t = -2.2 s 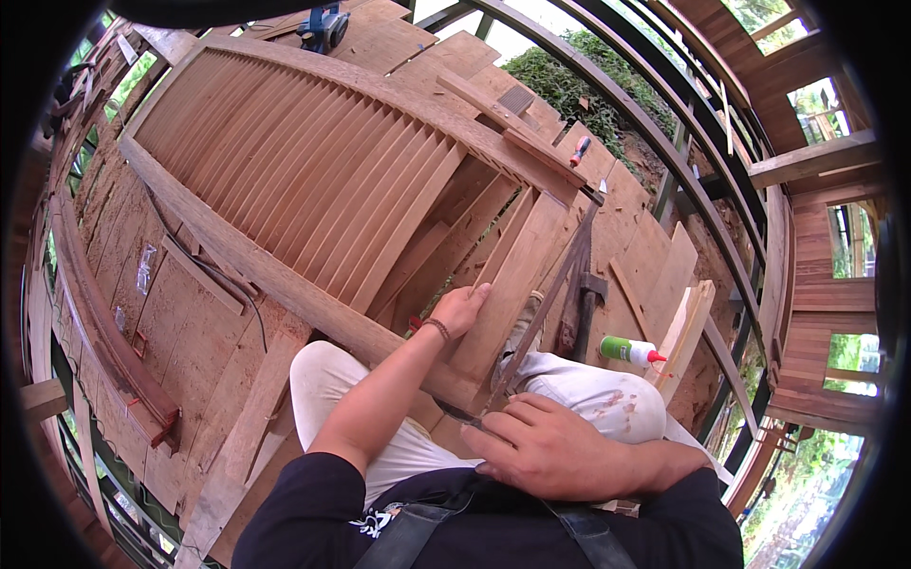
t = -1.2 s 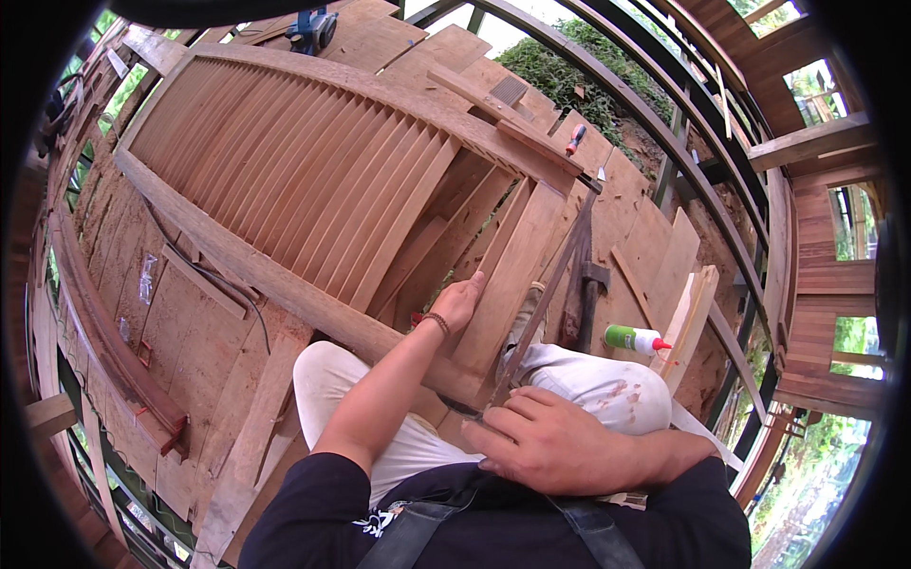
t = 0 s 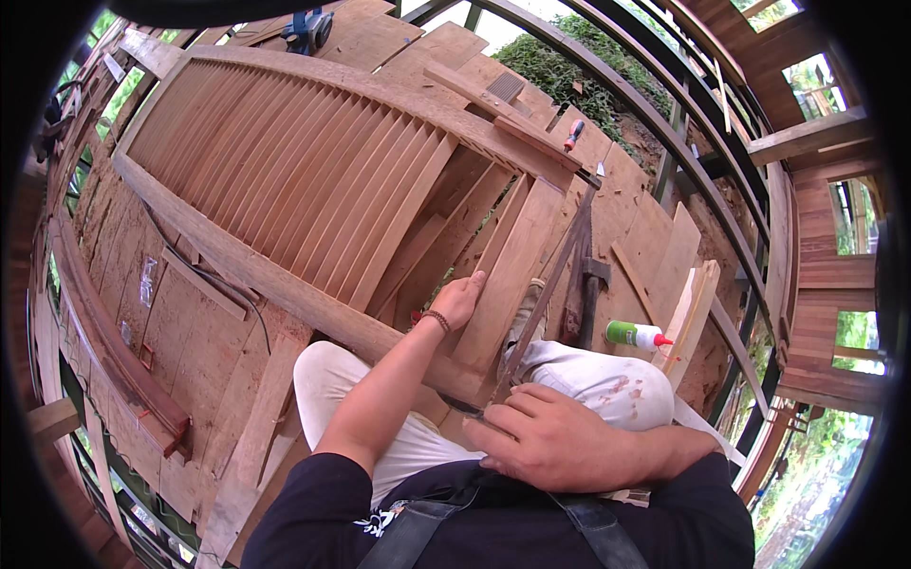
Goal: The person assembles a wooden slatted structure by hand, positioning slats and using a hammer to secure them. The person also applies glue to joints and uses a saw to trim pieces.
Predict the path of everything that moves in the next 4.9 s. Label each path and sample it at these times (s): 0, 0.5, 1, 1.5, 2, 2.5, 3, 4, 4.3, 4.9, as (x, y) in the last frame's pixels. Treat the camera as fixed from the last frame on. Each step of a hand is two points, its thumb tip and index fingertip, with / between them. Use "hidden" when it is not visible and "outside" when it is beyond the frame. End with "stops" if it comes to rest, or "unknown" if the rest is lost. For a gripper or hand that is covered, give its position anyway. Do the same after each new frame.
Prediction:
hatchet with black handle: (591, 296) (591, 296) (591, 296) (591, 296) (591, 296) (591, 296) (591, 296) (591, 296) (592, 296) (615, 277)
reddish wooden louver slat: (498, 245) (497, 244) (498, 243) (499, 244) (500, 239) (498, 244) (491, 261) (487, 270) (486, 257) (494, 260)
left hand: (481, 271)/(477, 285) (485, 274)/(482, 289) (500, 291)/(490, 287) (508, 292)/(493, 285) (480, 266)/(478, 288) (479, 263)/(477, 284) (481, 265)/(476, 286) (473, 296)/(466, 305) (462, 304)/(453, 318) (498, 316)/(465, 312)
right hand: (495, 460)/(477, 430) (494, 460)/(477, 432) (495, 460)/(477, 430) (500, 463)/(477, 426) (494, 465)/(476, 430) (503, 465)/(480, 430) (505, 457)/(483, 424) (612, 276)/(623, 274) (578, 310)/(598, 304) (609, 286)/(614, 291)

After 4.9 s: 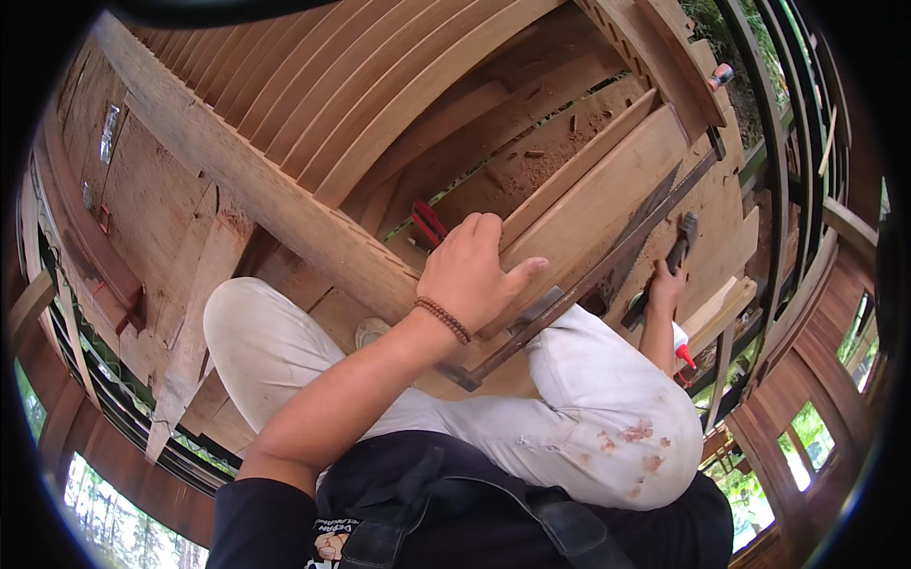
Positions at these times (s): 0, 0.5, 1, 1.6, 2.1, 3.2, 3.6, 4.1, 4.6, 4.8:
hatchet with black handle: (675, 256) (674, 155) (587, 118) (694, 40) (686, 51) (693, 52) (730, 56) (610, 195) (492, 254) (477, 202)
reddish wooden louver slat: (562, 181) (552, 188) (549, 192) (590, 156) (587, 157) (588, 160) (590, 158) (495, 240) stops
left hand: (537, 264)/(492, 236) (542, 262)/(489, 246) (544, 263)/(489, 245) (586, 227)/(532, 202) (585, 227)/(530, 203) (584, 226)/(529, 203) (582, 226)/(531, 203) (324, 277)/(340, 268) (352, 258)/(409, 252) (354, 256)/(396, 252)
right hand: (660, 256)/(662, 264) (693, 204)/(706, 180) (652, 129)/(642, 117) (723, 83)/(723, 49) (728, 100)/(718, 70) (722, 100)/(725, 77) (751, 110)/(759, 79) (656, 221)/(665, 191) (563, 241)/(556, 228) (556, 220)/(549, 203)

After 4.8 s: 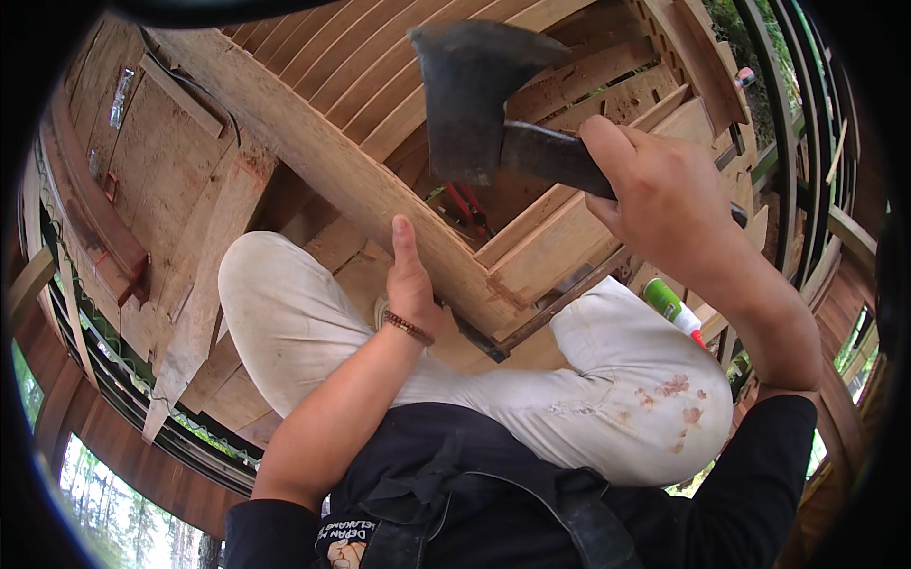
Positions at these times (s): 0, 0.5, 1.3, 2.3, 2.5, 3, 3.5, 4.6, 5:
hatchet with black handle: (552, 154) (550, 132) (534, 108) (616, 241) (600, 234) (597, 236) (600, 233) (618, 244) (622, 240)
reddish wooden louver slat: (558, 198) (558, 198) (558, 198) (591, 155) (588, 149) (592, 157) (584, 164) (576, 173) (578, 170)
left hand: (392, 215)/(427, 218) (385, 221)/(421, 217) (387, 216)/(416, 218) (557, 130)/(541, 169) (565, 137)/(531, 160) (533, 185)/(500, 197) (493, 236)/(478, 236) (501, 242)/(475, 241) (507, 241)/(480, 246)
right hand: (604, 186)/(600, 170) (608, 139)/(611, 130) (594, 142)/(594, 122) (600, 248)/(608, 248) (582, 244)/(594, 246) (580, 241)/(594, 240) (581, 242)/(595, 240) (591, 251)/(594, 242) (595, 249)/(594, 247)

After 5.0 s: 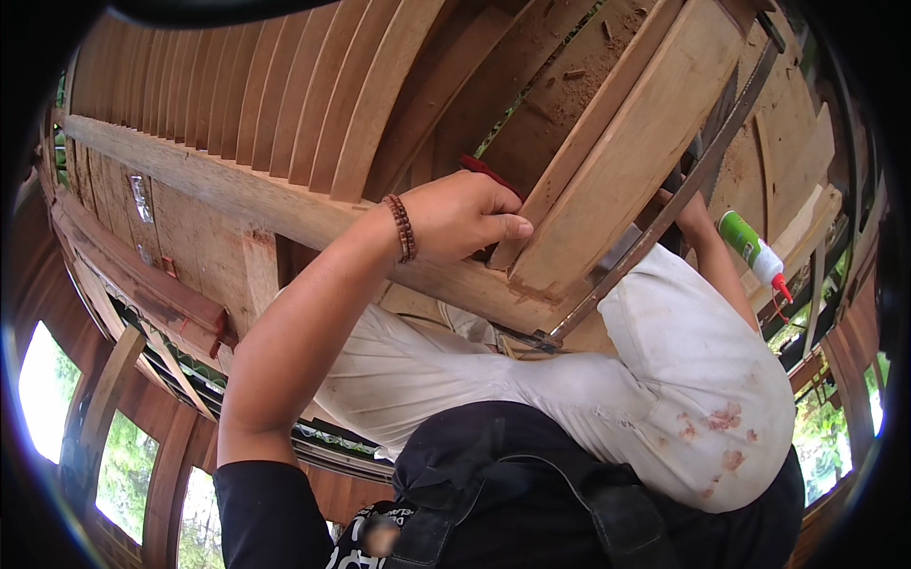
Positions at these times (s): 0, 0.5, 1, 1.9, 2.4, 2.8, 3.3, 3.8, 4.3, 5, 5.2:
hatchet with black handle: (683, 174) (680, 177) (670, 175) (657, 167) (664, 171) (659, 172) (659, 167) (669, 185) (669, 185) (655, 171) (654, 169)
reddish wooden louver slat: (585, 128) (585, 132) (579, 135) (592, 107) (604, 90) (602, 87) (596, 97) (599, 113) (600, 112) (600, 100) (589, 122)
left hand: (528, 232)/(506, 240) (527, 231)/(504, 236) (516, 234)/(497, 232) (505, 189)/(490, 179) (624, 162)/(595, 146) (619, 157)/(588, 146) (621, 155)/(586, 142) (635, 133)/(596, 149) (643, 151)/(599, 148) (500, 212)/(496, 208) (401, 189)/(411, 175)
right hand: (656, 190)/(654, 187) (647, 188)/(651, 176) (647, 188)/(653, 179) (638, 185)/(657, 174) (638, 185)/(652, 177) (638, 187)/(649, 177) (642, 185)/(652, 175) (648, 185)/(654, 168) (646, 187)/(650, 169) (638, 185)/(651, 174) (638, 182)/(653, 174)

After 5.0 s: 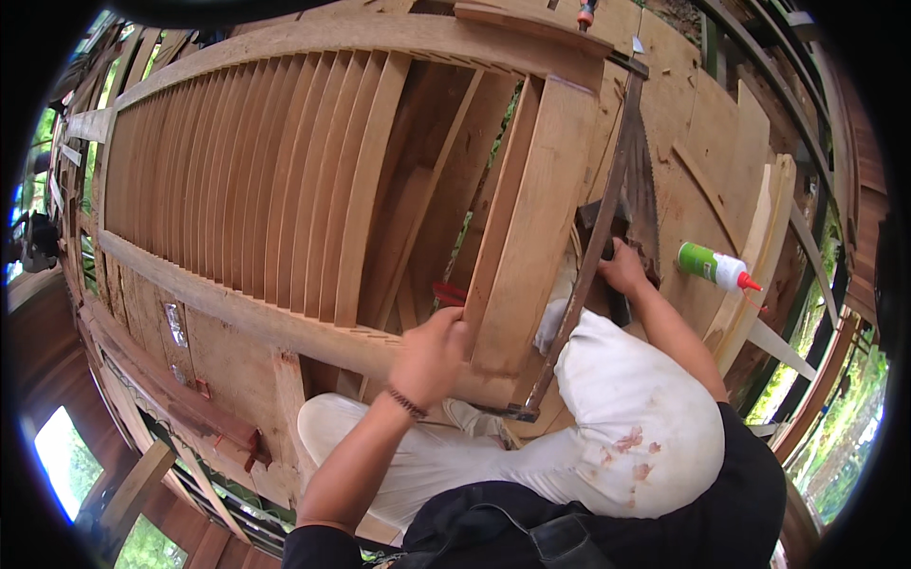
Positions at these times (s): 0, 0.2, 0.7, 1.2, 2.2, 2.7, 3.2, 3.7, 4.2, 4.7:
reddish wooden louver slat: (498, 213) (495, 234) stops
left hand: (456, 317)/(456, 315) (382, 313)/(388, 302) (394, 310)/(396, 305) (400, 310)/(399, 309) (404, 310)/(402, 310) (405, 310)/(403, 310) (404, 313)/(401, 311) (371, 322)/(382, 305) (274, 349)/(276, 345) (284, 276)/(280, 274)
right hand: (593, 260)/(603, 246) (593, 258)/(605, 245) (594, 255)/(605, 243) (595, 253)/(607, 242) (589, 258)/(608, 246) (588, 256)/(608, 241) (591, 258)/(608, 243) (594, 252)/(603, 237) (601, 254)/(613, 229) (584, 251)/(599, 226)

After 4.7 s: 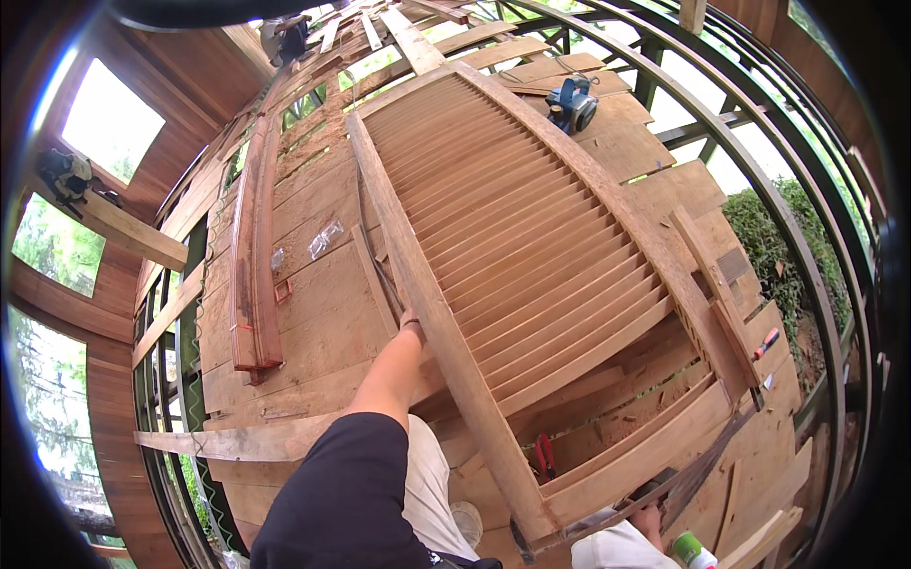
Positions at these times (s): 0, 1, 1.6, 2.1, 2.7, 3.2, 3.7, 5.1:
light wooden slat: hidden (575, 356) (500, 300) (354, 286) (702, 500) (802, 499) (809, 502) (809, 492)
left hand: (437, 319)/(433, 313) (497, 415)/(489, 399) (482, 370)/(475, 375) (379, 319)/(380, 325) (558, 536)/(570, 506) (479, 330)/(480, 322) (499, 331)/(505, 323) (408, 311)/(400, 312)
right hand: (627, 492)/(647, 484) (666, 495)/(663, 505) (650, 499)/(651, 505) (712, 507)/(710, 513) (667, 503)/(679, 460) (785, 496)/(794, 472) (788, 504)/(801, 483) (778, 499)/(792, 477)

